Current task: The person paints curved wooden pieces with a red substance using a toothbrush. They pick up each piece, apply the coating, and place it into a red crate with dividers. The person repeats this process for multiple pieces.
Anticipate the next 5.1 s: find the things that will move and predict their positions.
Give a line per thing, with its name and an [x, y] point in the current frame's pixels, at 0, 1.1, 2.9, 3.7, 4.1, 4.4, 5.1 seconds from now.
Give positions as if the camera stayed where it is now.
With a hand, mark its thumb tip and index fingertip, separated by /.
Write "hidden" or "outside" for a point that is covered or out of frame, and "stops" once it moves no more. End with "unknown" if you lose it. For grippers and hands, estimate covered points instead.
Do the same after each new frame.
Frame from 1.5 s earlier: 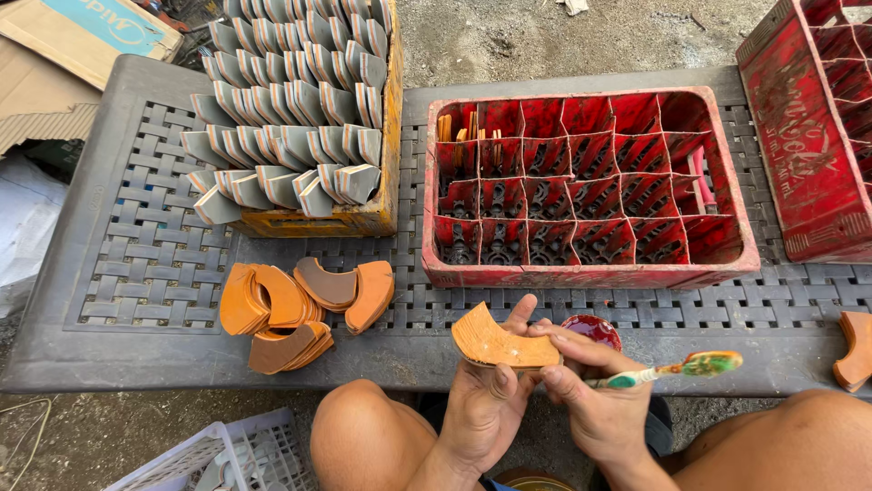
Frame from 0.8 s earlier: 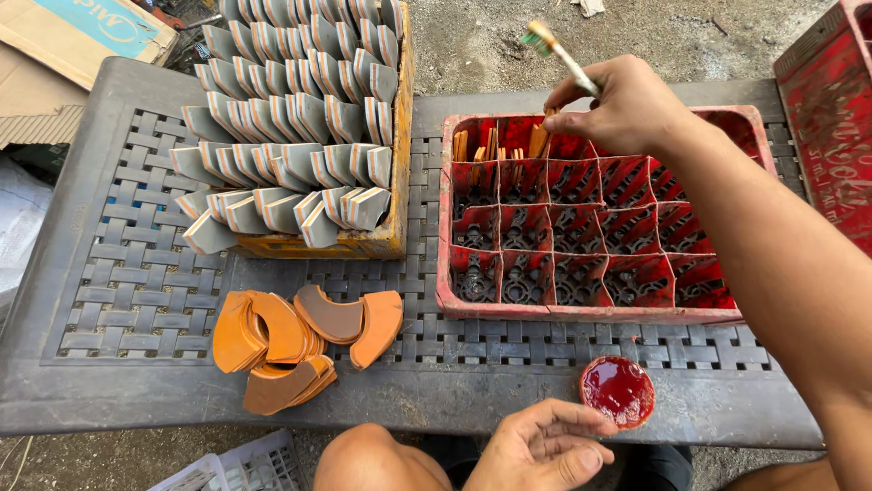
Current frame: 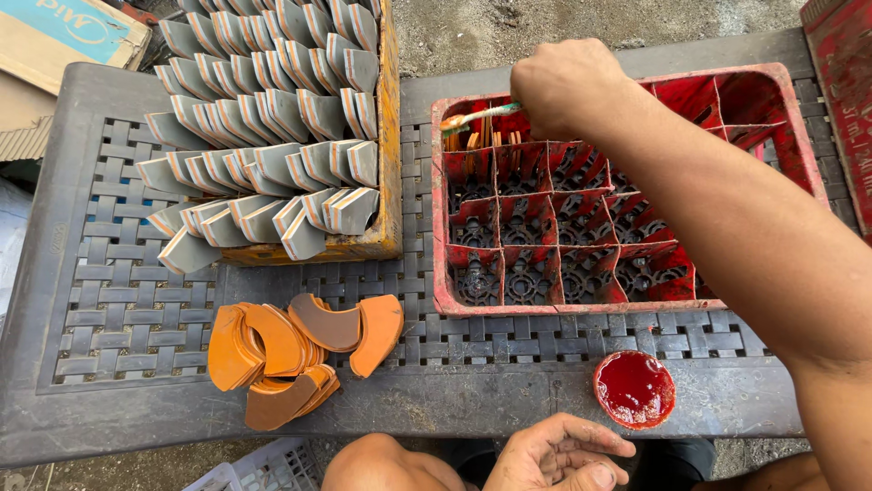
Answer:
green and white toothbrush: [488, 113] [474, 104] [466, 139] [464, 122] [471, 111] [476, 113] outside
stack of curved orange pieces: [515, 139] [485, 134] [477, 146] [483, 142] [482, 133] [490, 131] [490, 131]
right hand: [546, 112]/[548, 109] [500, 150]/[505, 123] [504, 153]/[508, 138] [503, 148]/[500, 130] [496, 127]/[499, 114] [510, 127]/[498, 111] outside

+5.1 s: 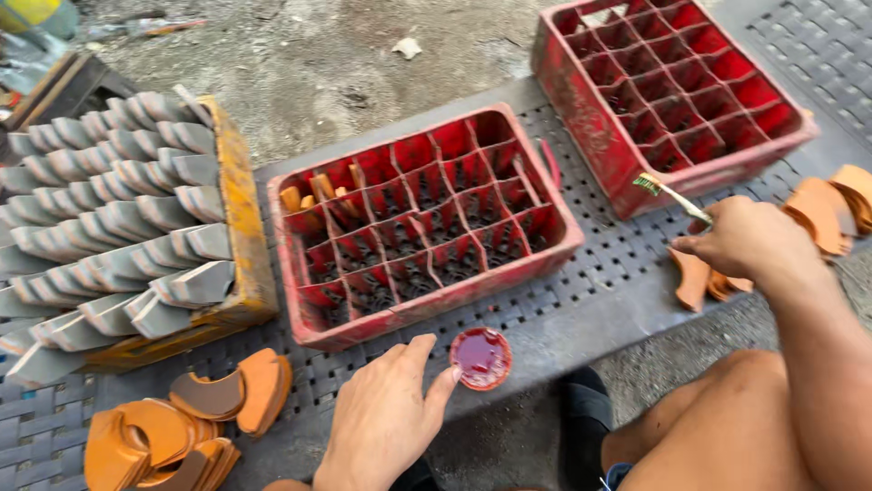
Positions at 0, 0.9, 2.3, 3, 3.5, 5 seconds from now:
green and white toothbrush: [681, 202] [687, 270] [416, 423] [436, 423] [448, 424] [458, 426]
stack of curved orange pieces: [692, 277] [703, 266] [625, 301] [530, 314] [557, 341] [545, 316]
left hand: [453, 377]/[430, 338] [553, 417]/[532, 390] [434, 411]/[461, 402] [459, 416]/[478, 399] [473, 422]/[488, 405] [483, 439]/[489, 421]
right hand: [673, 247]/[695, 234] [705, 304]/[688, 266] [605, 328]/[634, 332] [562, 346]/[527, 336] [573, 346]/[554, 341] [553, 343]/[536, 290]

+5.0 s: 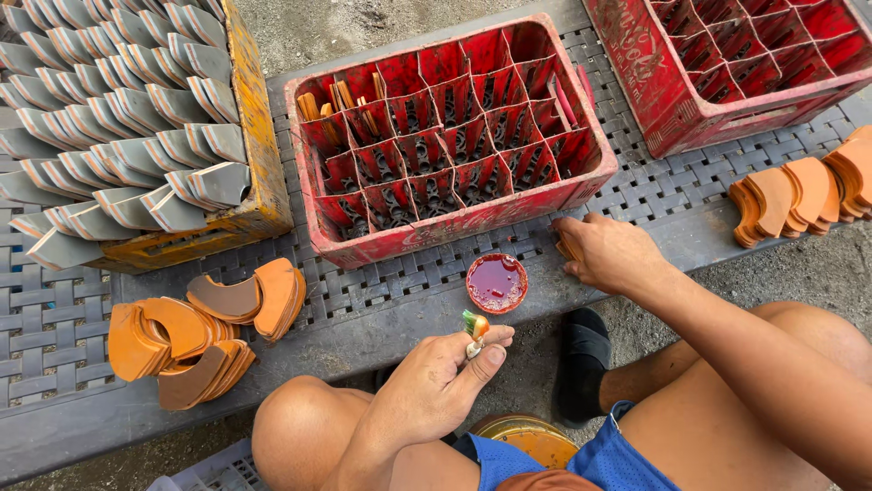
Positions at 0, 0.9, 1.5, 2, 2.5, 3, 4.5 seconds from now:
green and white toothbrush: [474, 341] [481, 342] [470, 359] [462, 339] [464, 338] [480, 342] [483, 358]
stack of curved orange pieces: [763, 203] [763, 203] [747, 210] [745, 217] [720, 223] [600, 236] [575, 233]
right hand: [569, 278]/[556, 224] [561, 277]/[557, 232] [745, 230]/[723, 200] [770, 224]/[732, 213] [735, 245]/[711, 219] [609, 267]/[609, 224] [573, 258]/[596, 227]

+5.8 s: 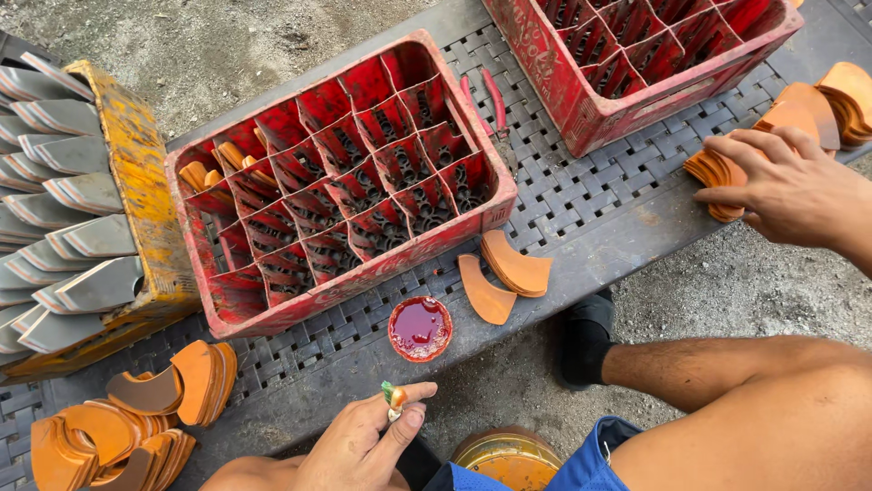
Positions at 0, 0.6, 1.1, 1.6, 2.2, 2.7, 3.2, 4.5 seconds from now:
green and white toothbrush: [395, 404] [399, 399] [403, 408] [402, 423] [403, 428] [401, 429] stops
stack of curved orange pieces: [719, 180] [664, 194] [563, 219] [565, 219] [558, 226] [558, 227] [562, 228] [543, 246]
left hand: [415, 410]/[428, 391] [420, 406]/[430, 387] [419, 418]/[429, 393] [417, 436]/[418, 423] [416, 440]/[423, 422] [415, 442]/[423, 422] [414, 452]/[423, 428] [419, 442]/[426, 407]
right hand: [756, 220]/[705, 195] [672, 216]/[664, 183] [551, 236]/[570, 205] [582, 256]/[549, 181] [554, 247]/[522, 198] [558, 257]/[529, 187] [585, 267]/[552, 187] [727, 186]/[770, 196]

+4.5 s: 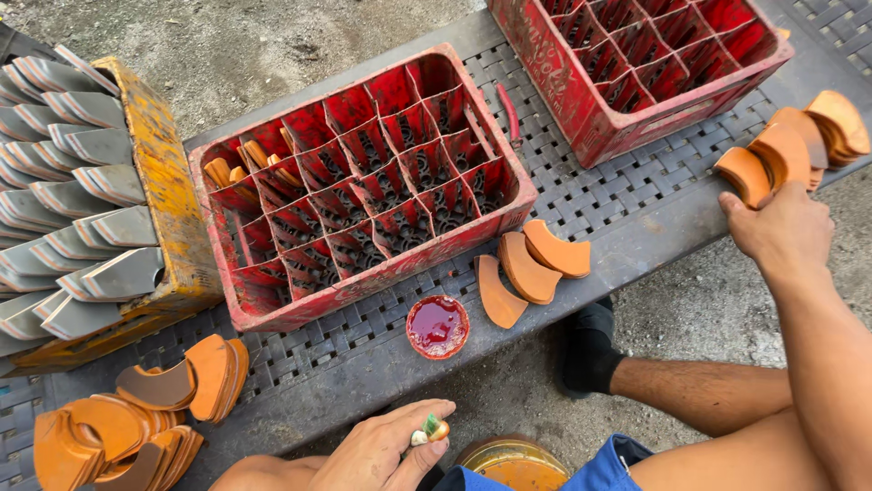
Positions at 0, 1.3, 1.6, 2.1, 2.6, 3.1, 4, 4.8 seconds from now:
stack of curved orange pieces: [745, 176] [672, 215] [685, 220] [688, 221] [589, 235] [589, 230] [594, 236] [594, 236]
stack of curved orange pieces: [783, 155] [783, 155] [783, 155] [783, 155] [783, 155] [783, 155] [786, 153] [763, 170]
right hand: [732, 204]/[772, 215] [653, 213]/[647, 173] [671, 220]/[685, 164] [695, 241]/[702, 211] [585, 225]/[601, 220] [594, 227]/[601, 223] [769, 189]/[850, 178] [732, 210]/[785, 201]

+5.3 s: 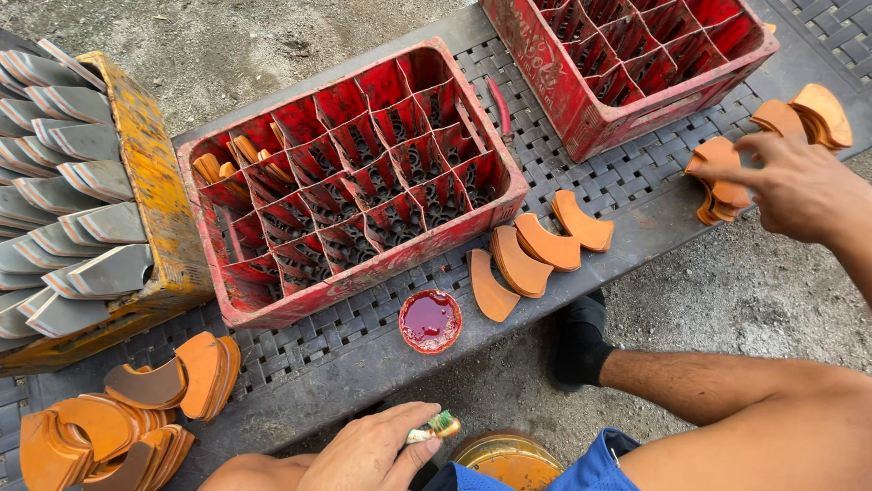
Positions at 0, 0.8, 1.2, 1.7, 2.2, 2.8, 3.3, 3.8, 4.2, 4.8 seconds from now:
green and white toothbrush: [426, 432] [428, 393] [430, 396] [436, 410] [437, 419] stops
stack of curved orange pieces: [718, 175] [726, 197] [685, 196] [629, 199] [615, 213] [610, 216] [621, 217] stops
stack of curved orange-brown pieces: [781, 123] [781, 123] [781, 123] [781, 123] [781, 123] [781, 123] [781, 123] [794, 136] [790, 146] [724, 172]
left hand: [435, 440]/[434, 408] [436, 405]/[429, 406] [438, 410]/[432, 410] [442, 423]/[435, 422] [440, 432]/[434, 418] stops
right hand: [767, 193]/[710, 165] [741, 190]/[700, 192] [700, 223]/[704, 194] [606, 213]/[648, 193] [610, 211]/[629, 212] [599, 217]/[624, 226] [793, 125]/[840, 133] [779, 163]/[813, 180] [759, 176]/[787, 195] [760, 217]/[752, 119]

